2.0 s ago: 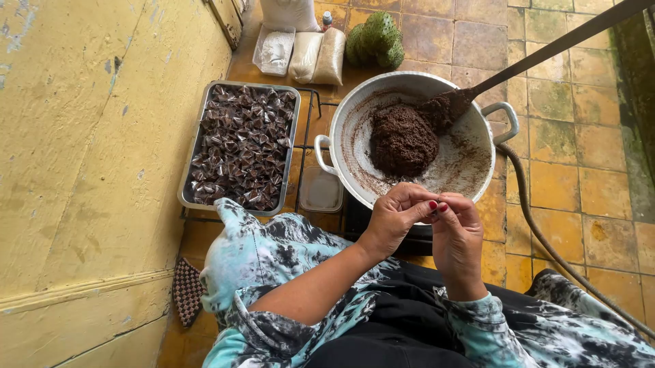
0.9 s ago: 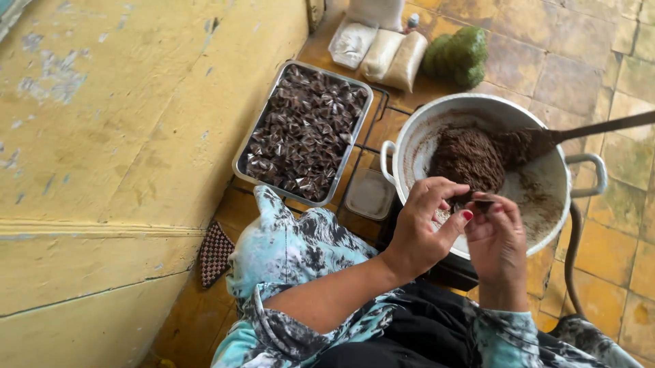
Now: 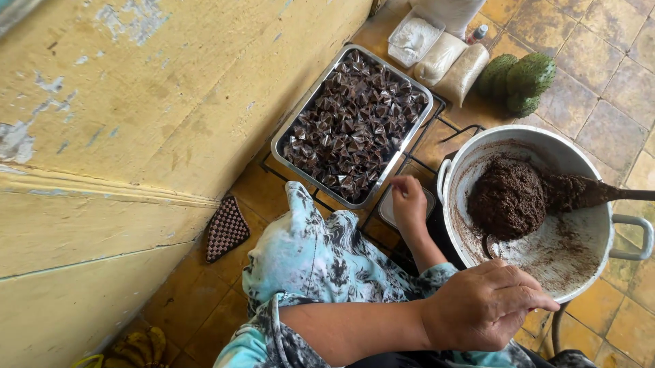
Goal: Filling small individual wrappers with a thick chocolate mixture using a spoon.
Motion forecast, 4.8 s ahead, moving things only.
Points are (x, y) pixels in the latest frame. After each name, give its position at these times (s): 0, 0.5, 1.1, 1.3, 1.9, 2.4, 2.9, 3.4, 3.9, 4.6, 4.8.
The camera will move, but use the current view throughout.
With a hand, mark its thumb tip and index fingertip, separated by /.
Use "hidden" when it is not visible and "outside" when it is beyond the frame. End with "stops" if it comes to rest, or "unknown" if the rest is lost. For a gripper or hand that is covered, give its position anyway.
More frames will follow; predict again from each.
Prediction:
left hand: (528, 305)/(556, 306) (528, 320)/(552, 319) (525, 317)/(556, 320) (527, 317)/(556, 321) (526, 331)/(550, 332) (518, 327)/(542, 329) (507, 328)/(535, 327) (507, 273)/(552, 263) (450, 204)/(477, 194) (401, 204)/(405, 200) (392, 210)/(399, 200)
right hand: (395, 188)/(390, 182) (398, 212)/(397, 193) (394, 202)/(392, 204) (400, 205)/(404, 214) (413, 220)/(400, 204) (408, 237)/(387, 216) (416, 257)/(407, 236) (395, 243)/(389, 231) (458, 261)/(456, 260) (542, 306)/(543, 299) (565, 327)/(566, 322)

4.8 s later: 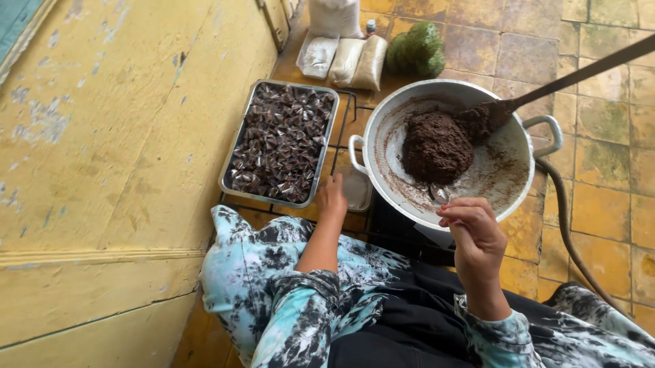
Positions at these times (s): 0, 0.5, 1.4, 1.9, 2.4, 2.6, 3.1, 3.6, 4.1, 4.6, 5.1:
small metal spoon: (440, 196) (440, 196) (440, 196) (452, 198) (437, 178) (433, 173) (428, 180) (435, 179) (432, 178) (433, 184) (439, 197)
small clear plastic wrapper: hidden hidden (419, 187) (404, 155) (398, 154) (402, 154) (403, 156) (404, 156) (404, 160) stops
left hand: (337, 194)/(340, 183) (338, 196)/(338, 176) (416, 198)/(423, 163) (388, 160)/(401, 150) (381, 157)/(394, 148) (387, 159)/(400, 149) (388, 162)/(401, 152) (390, 162)/(403, 153) (390, 163)/(404, 155) stops
right hand: (448, 218)/(442, 212) (470, 212)/(470, 203) (482, 204)/(488, 190) (466, 211)/(475, 207) (444, 203)/(440, 193) (438, 202)/(433, 192) (433, 204)/(430, 196) (441, 201)/(438, 193) (441, 201)/(440, 192) (445, 202)/(443, 197) (462, 188)/(462, 197)

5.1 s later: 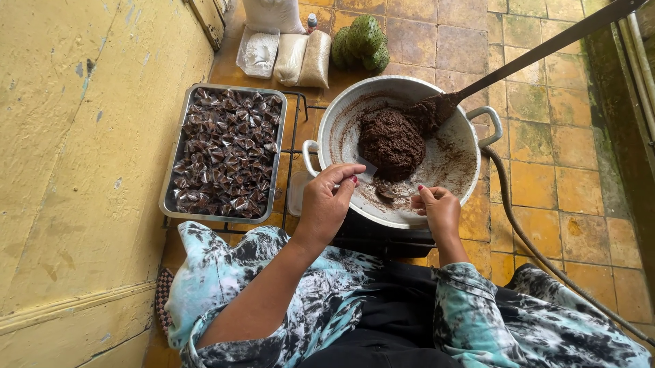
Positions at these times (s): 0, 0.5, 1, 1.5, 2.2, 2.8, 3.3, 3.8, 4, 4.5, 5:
small metal spoon: (399, 198) (406, 190) (408, 193) (416, 203) (407, 188) (396, 176) (386, 184) (391, 186) (397, 188) (418, 200) (433, 193)
small clear plastic wrapper: (365, 172) (366, 172) (363, 173) (363, 175) (356, 178) (360, 172) (354, 175) (356, 177) (357, 178) (370, 185) (387, 210)
left hand: (352, 177)/(366, 168) (352, 177)/(367, 169) (350, 178)/(364, 171) (351, 181)/(366, 173) (346, 184)/(354, 163) (359, 184)/(354, 157) (354, 184)/(346, 157) (354, 187)/(347, 162) (353, 187)/(346, 162) (354, 188)/(347, 166) (376, 207)/(378, 195)
right hand: (420, 186)/(421, 194) (412, 202)/(415, 199) (417, 197)/(419, 197) (429, 208)/(431, 208) (434, 198)/(430, 194) (423, 211)/(420, 196) (406, 219)/(405, 203) (409, 218)/(411, 203) (416, 217)/(420, 202) (436, 209)/(432, 201) (397, 220)/(398, 204)

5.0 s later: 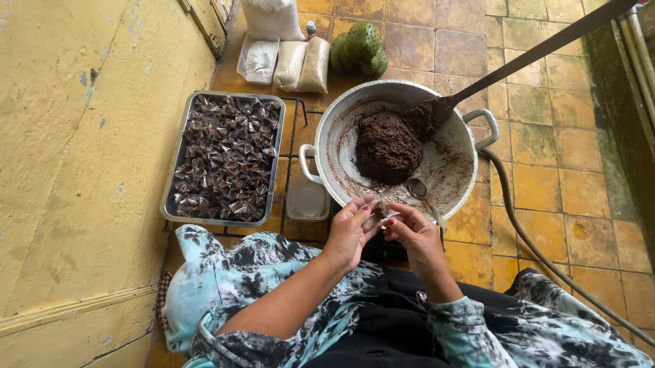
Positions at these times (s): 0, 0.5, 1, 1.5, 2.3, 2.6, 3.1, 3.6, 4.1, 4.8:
small clear plastic wrapper: (381, 211) (385, 218) (393, 218) (398, 217) (407, 227) (408, 228) (408, 228) (392, 214) (399, 223) (395, 214)
left hand: (370, 207)/(372, 196) (374, 213)/(381, 208) (394, 226)/(395, 204) (393, 216)/(395, 205) (399, 224)/(407, 216) (400, 226)/(409, 219) (407, 227)/(410, 218) (385, 201)/(399, 203) (393, 215)/(396, 212) (388, 210)/(389, 203)
right hand: (390, 221)/(391, 205) (397, 222)/(387, 207) (407, 222)/(397, 210) (406, 223)/(408, 220) (423, 224)/(399, 199) (424, 225)/(392, 200) (411, 218)/(398, 193) (403, 216)/(402, 212) (413, 213)/(407, 220) (402, 219)/(401, 204)

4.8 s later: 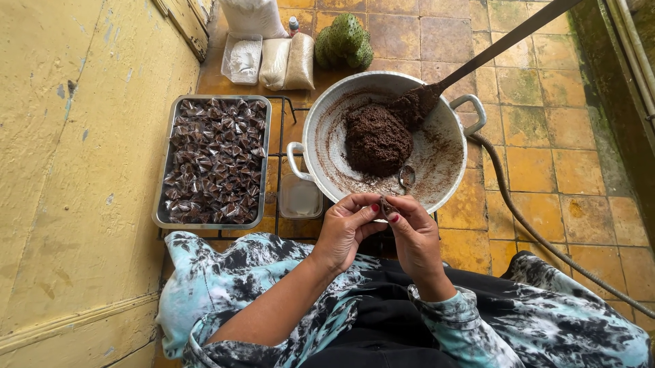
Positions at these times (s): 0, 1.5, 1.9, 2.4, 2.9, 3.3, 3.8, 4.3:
small clear plastic wrapper: (385, 209) (389, 209) (391, 210) (392, 211) (393, 214) (391, 214) (384, 212) (297, 214)
left hand: (377, 205)/(379, 198) (385, 207)/(383, 194) (387, 209)/(387, 201) (388, 211)/(387, 204) (390, 214)/(389, 207) (389, 214)/(387, 208) (382, 212)/(378, 201) (346, 227)/(342, 213)
right hand: (393, 213)/(391, 198) (401, 206)/(396, 204) (401, 210)/(397, 208) (399, 211)/(395, 207) (398, 214)/(393, 210) (397, 215)/(393, 212) (389, 210)/(384, 206) (302, 211)/(299, 205)

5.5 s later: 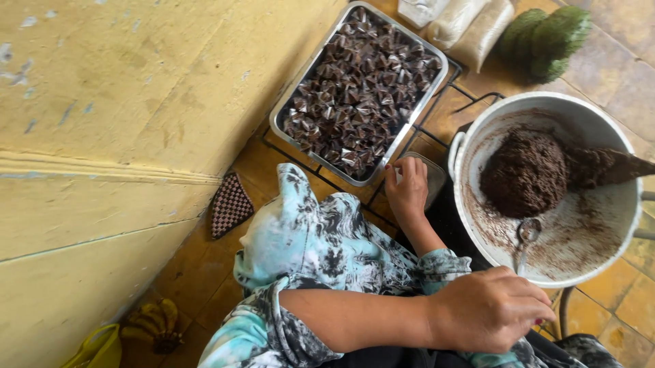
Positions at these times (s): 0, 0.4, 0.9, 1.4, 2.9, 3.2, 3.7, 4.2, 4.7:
small metal spoon: (524, 245) (524, 245) (524, 245) (524, 245) (531, 236) (527, 237) (535, 246) (565, 243) (540, 234)
small clear plastic wrapper: hidden hidden hidden hidden (641, 211) (647, 179) (648, 165) (609, 170) (581, 166)
left hand: (533, 319)/(553, 318) (537, 320)/(566, 317) (541, 307)/(571, 308) (524, 328)/(569, 327) (616, 200)/(643, 172) (628, 167)/(654, 163) (626, 157)/outside (591, 166)/(615, 157) (569, 159)/(589, 149)
right hand: (391, 168)/(398, 170) (315, 170)/(291, 156) (346, 169)/(336, 159) (407, 183)/(409, 167) (512, 248)/(524, 255) (517, 252)/(531, 257) (542, 263)/(546, 260) (562, 262)/(565, 256) (533, 256)/(534, 249)

